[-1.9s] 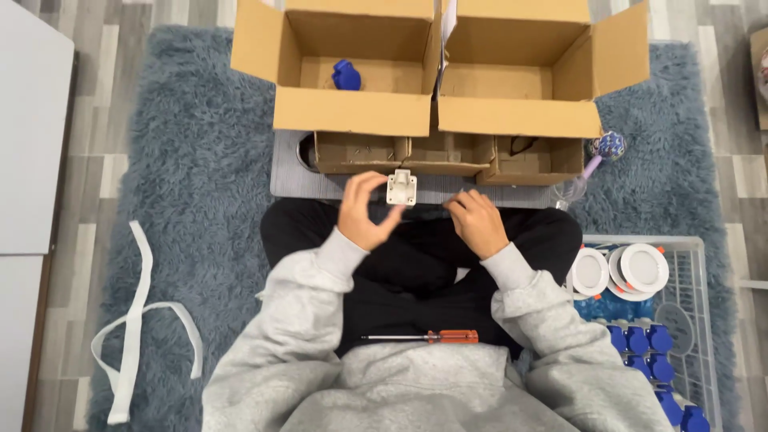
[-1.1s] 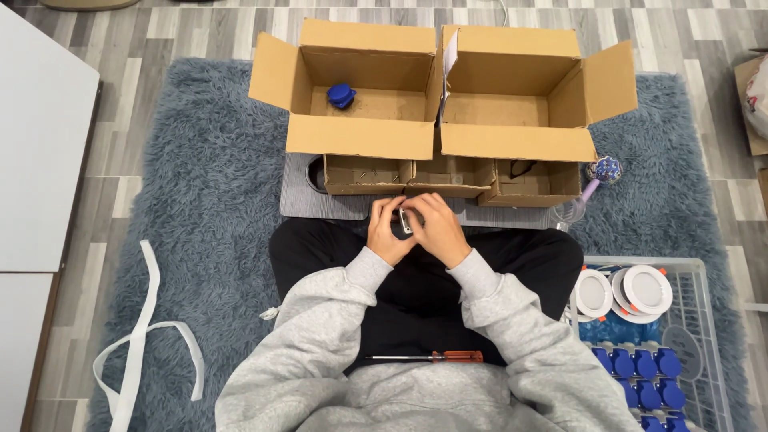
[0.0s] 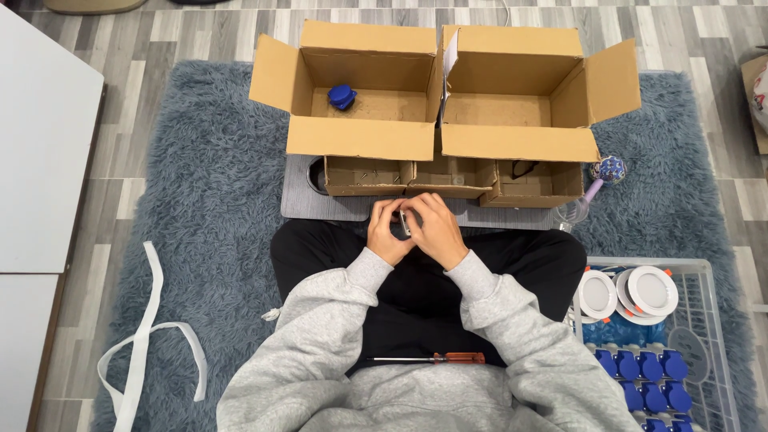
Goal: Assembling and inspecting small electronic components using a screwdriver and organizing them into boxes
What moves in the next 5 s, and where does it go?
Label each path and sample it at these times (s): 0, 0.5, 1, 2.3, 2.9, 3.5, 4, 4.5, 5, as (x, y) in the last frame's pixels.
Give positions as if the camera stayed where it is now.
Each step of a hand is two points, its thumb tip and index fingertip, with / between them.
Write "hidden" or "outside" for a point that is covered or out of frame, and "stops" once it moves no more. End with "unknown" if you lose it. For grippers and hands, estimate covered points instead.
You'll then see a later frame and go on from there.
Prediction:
right hand: (409, 213)/(404, 211) (408, 214)/(403, 212) (408, 214)/(402, 213) (409, 214)/(404, 213) (411, 211)/(406, 210) (412, 211)/(406, 209) (433, 207)/(429, 202) (433, 202)/(428, 198) (443, 203)/(439, 199)

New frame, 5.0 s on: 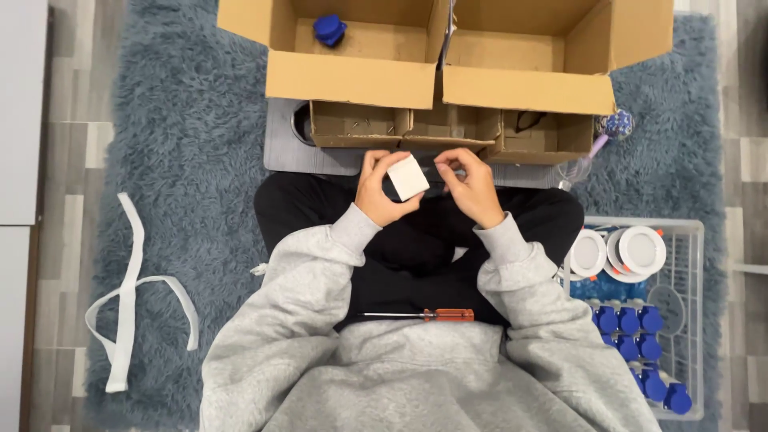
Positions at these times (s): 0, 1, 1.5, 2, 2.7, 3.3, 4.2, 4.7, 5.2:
left hand: (422, 197)/(405, 155) (423, 195)/(408, 171) (424, 198)/(406, 161) stops
right hand: (440, 166)/(436, 161) (438, 168)/(434, 163) (432, 173)/(428, 169) (416, 190)/(412, 189) stops

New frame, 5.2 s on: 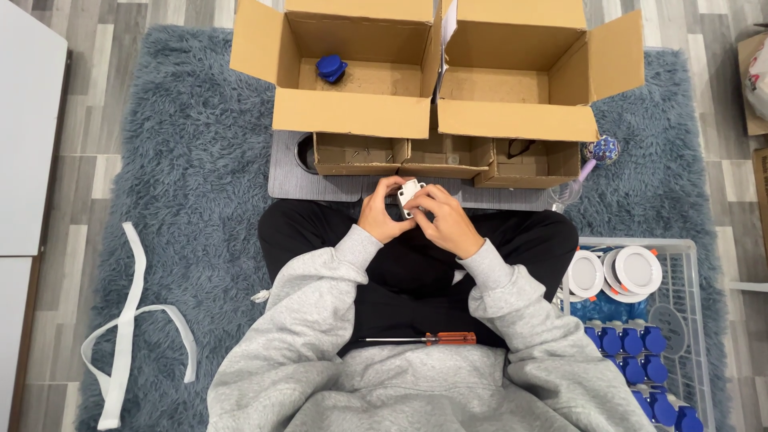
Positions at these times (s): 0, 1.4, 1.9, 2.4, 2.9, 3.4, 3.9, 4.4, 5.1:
right hand: (413, 210)/(408, 211) (410, 208)/(407, 207) (415, 208)/(412, 208) (428, 199)/(424, 196) stops

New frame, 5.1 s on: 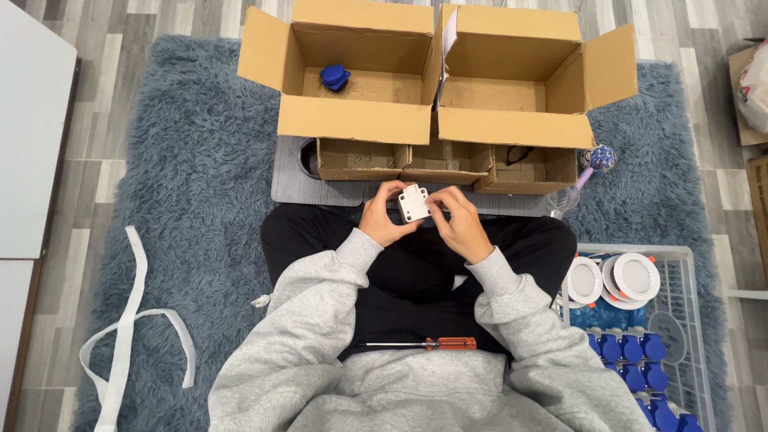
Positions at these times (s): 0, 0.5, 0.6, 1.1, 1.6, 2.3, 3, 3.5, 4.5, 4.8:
white square plastic socket housing: (413, 204) (414, 204) (413, 203) (412, 204) (412, 203) (412, 202) (410, 206) (406, 222) (411, 225) (414, 219)
left hand: (421, 223)/(405, 187) (421, 223)/(406, 187) (421, 224)/(406, 187) (420, 223)/(405, 187) (420, 222)/(404, 187) (420, 222)/(404, 186) (417, 225)/(404, 185) (407, 227)/(404, 202) (400, 223)/(407, 206) (413, 241)/(405, 199)
right hand: (432, 204)/(428, 203) (431, 207)/(427, 207) (432, 206)/(428, 205) (431, 208)/(428, 208) (431, 204)/(427, 204) (430, 204)/(426, 204) (443, 199)/(440, 197) (442, 203)/(437, 201) (415, 244)/(413, 204) (419, 236)/(421, 201)

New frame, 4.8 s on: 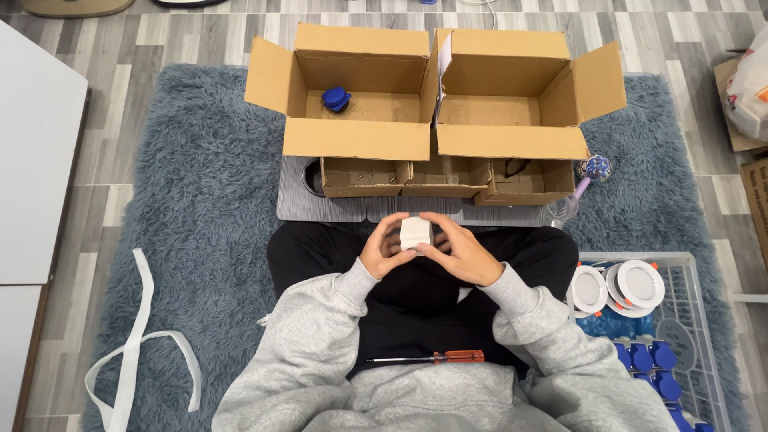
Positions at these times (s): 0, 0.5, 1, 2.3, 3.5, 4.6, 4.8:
left hand: (416, 255)/(407, 214) (410, 246)/(408, 218) (412, 248)/(410, 219) (412, 249)/(412, 218) (403, 241)/(409, 219) (404, 245)/(405, 218) (413, 255)/(404, 220)

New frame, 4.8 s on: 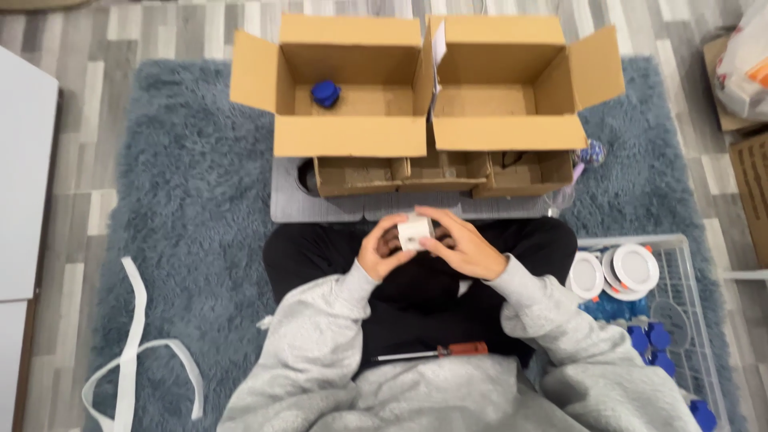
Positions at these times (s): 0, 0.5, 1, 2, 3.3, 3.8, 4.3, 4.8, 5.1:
white square plastic socket housing: (415, 234) (487, 60) (470, 70) (440, 88) stops
left hand: (416, 254)/(405, 218) (414, 248)/(412, 220) (416, 257)/(417, 247) (347, 251)/(343, 245) outside (412, 426)/(399, 425) outside outside outside
right hand: (426, 242)/(418, 213) (487, 60)/(498, 34) (448, 79)/(460, 61) (673, 332)/(701, 336) (623, 383)/(660, 388) (618, 382)/(656, 374) (659, 394)/(698, 386) (630, 409)/(642, 396) (606, 400)/(625, 393)

